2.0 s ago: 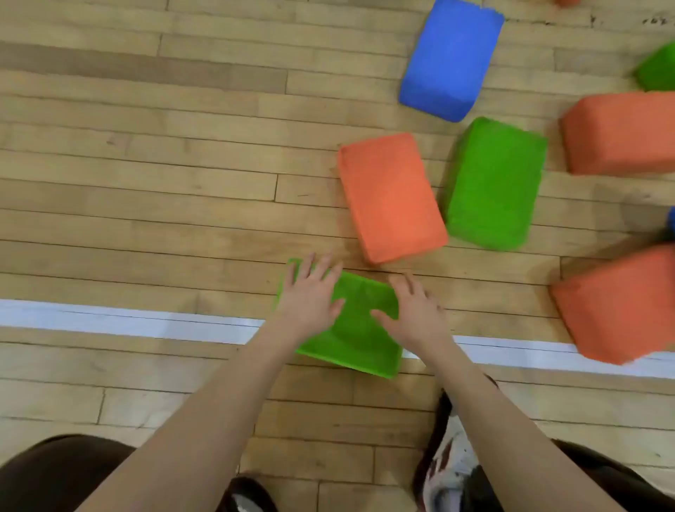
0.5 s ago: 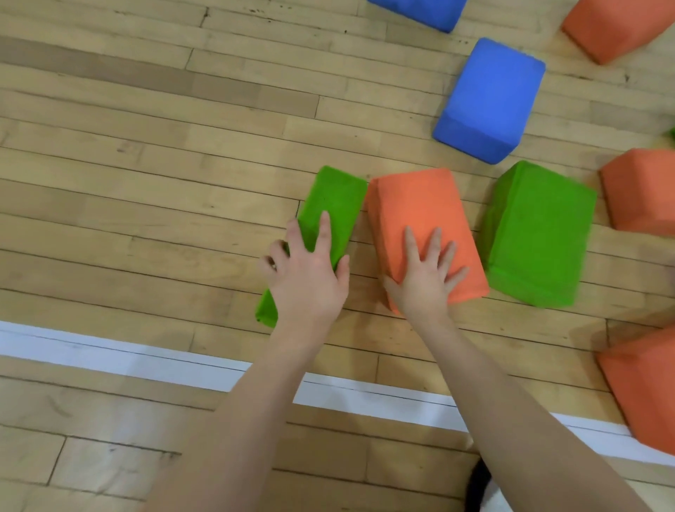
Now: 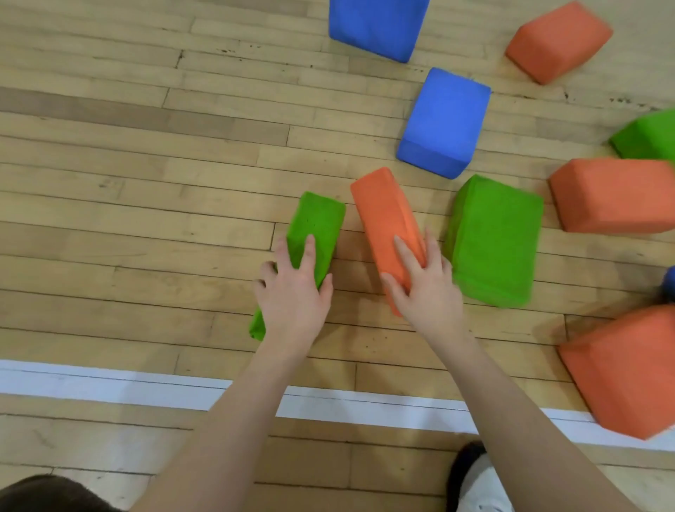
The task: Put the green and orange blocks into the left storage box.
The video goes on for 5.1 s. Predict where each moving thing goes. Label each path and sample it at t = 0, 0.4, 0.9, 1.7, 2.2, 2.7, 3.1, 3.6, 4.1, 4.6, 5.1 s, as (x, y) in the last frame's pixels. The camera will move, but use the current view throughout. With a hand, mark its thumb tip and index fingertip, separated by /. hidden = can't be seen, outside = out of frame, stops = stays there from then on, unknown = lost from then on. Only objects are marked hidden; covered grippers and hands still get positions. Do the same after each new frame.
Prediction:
green foam block: (303, 259) (305, 233) outside hidden outside outside outside outside outside outside outside
orange foam block: (389, 232) (405, 212) outside outside outside outside outside outside outside outside outside
left hand: (328, 272)/(305, 234) (333, 249)/(308, 205) unknown
right hand: (385, 273)/(397, 235) (400, 258)/(415, 210) unknown

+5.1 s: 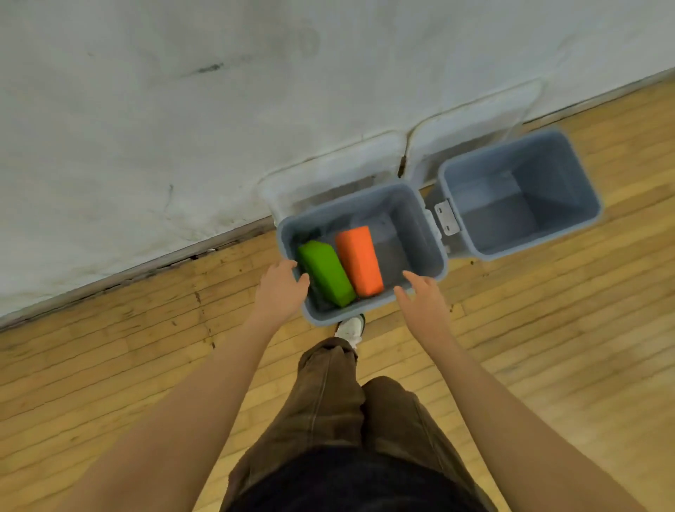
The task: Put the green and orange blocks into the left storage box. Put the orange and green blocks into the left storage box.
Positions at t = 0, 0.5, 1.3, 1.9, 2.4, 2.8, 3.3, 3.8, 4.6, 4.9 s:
left hand: (309, 272)/(300, 263) (415, 348)/(406, 345) outside outside outside outside outside outside outside outside
right hand: (398, 286)/(405, 269) (480, 476)/(478, 468) outside outside outside outside outside outside outside outside

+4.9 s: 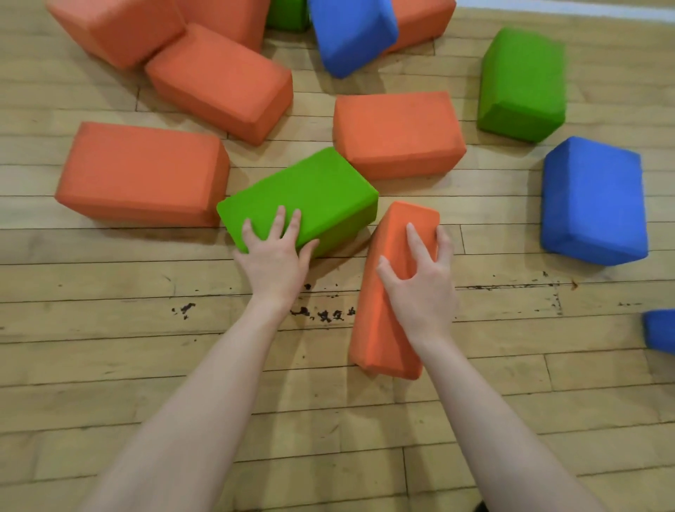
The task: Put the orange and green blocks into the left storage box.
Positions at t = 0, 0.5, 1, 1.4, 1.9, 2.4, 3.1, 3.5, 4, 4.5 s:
orange foam block: (394, 289) (373, 284) (372, 272) (534, 346) hidden hidden hidden hidden hidden hidden
green foam block: (298, 206) (313, 241) (302, 217) hidden hidden hidden hidden hidden hidden hidden
left hand: (315, 240)/(294, 211) (306, 276)/(307, 244) (313, 289)/(281, 231) unknown
right hand: (383, 257)/(411, 220) (364, 256)/(396, 220) (354, 254)/(385, 200) unknown

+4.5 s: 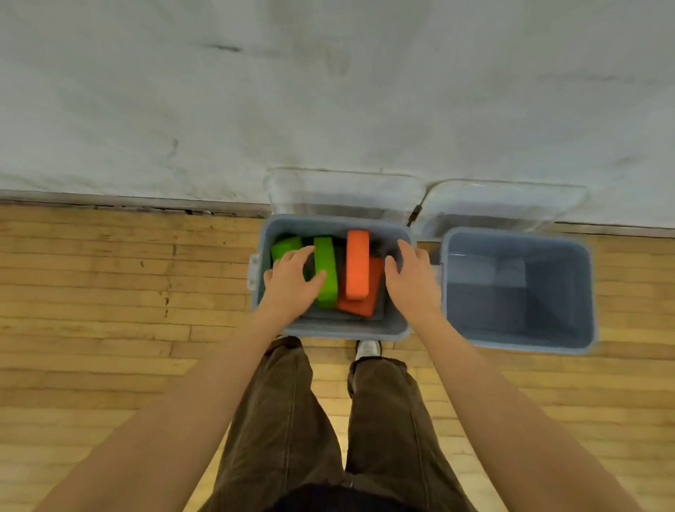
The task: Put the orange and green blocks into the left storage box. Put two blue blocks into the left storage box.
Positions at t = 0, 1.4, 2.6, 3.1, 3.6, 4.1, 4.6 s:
left hand: (324, 268)/(312, 242) outside outside outside outside outside outside
right hand: (390, 257)/(400, 239) outside outside outside outside outside outside

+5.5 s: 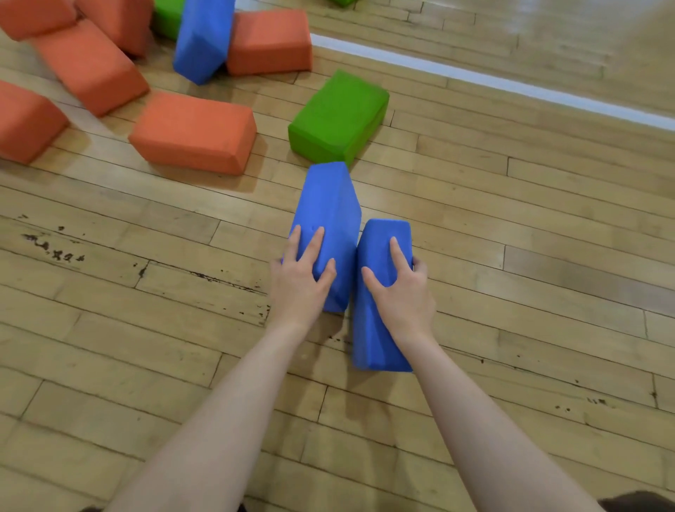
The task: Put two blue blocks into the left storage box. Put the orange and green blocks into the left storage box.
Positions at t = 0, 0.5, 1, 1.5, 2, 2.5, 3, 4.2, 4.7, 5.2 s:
blue foam block: (383, 296) (476, 321) hidden hidden hidden hidden hidden hidden hidden hidden
blue foam block: (325, 232) (210, 149) hidden hidden hidden hidden hidden hidden hidden hidden

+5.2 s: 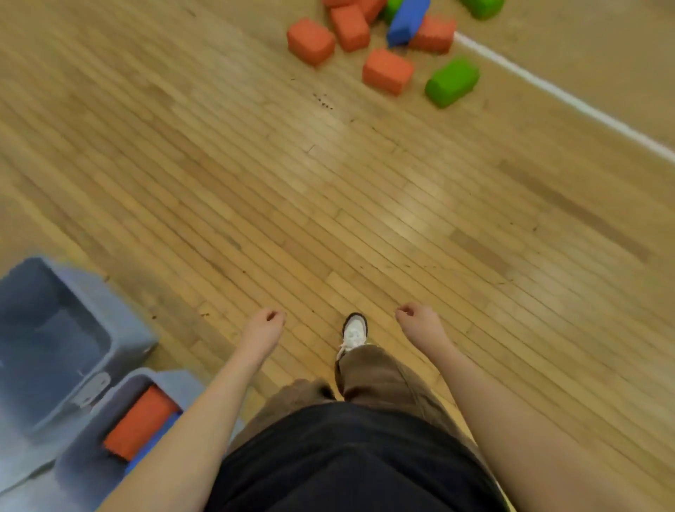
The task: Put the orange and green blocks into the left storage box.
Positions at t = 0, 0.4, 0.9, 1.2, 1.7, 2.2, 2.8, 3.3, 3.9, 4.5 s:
orange foam block: (387, 71) (387, 71) (387, 71) (387, 71) (387, 71) (387, 71) (393, 71) (406, 43) (418, 42) (433, 41)
left hand: (282, 309)/(287, 318) (316, 213)/(322, 220) (352, 50)/(348, 66) outside outside outside (393, 58)/(389, 47) (403, 39)/(398, 30) (420, 43)/(418, 37) (433, 49)/(438, 34)
right hand: (399, 310)/(396, 313) (419, 184)/(412, 189) (446, 43)/(439, 54) (487, 12)/(480, 19) outside outside (405, 59)/(413, 59) (418, 45)/(422, 35) (435, 41)/(440, 32) (445, 65)/(460, 55)

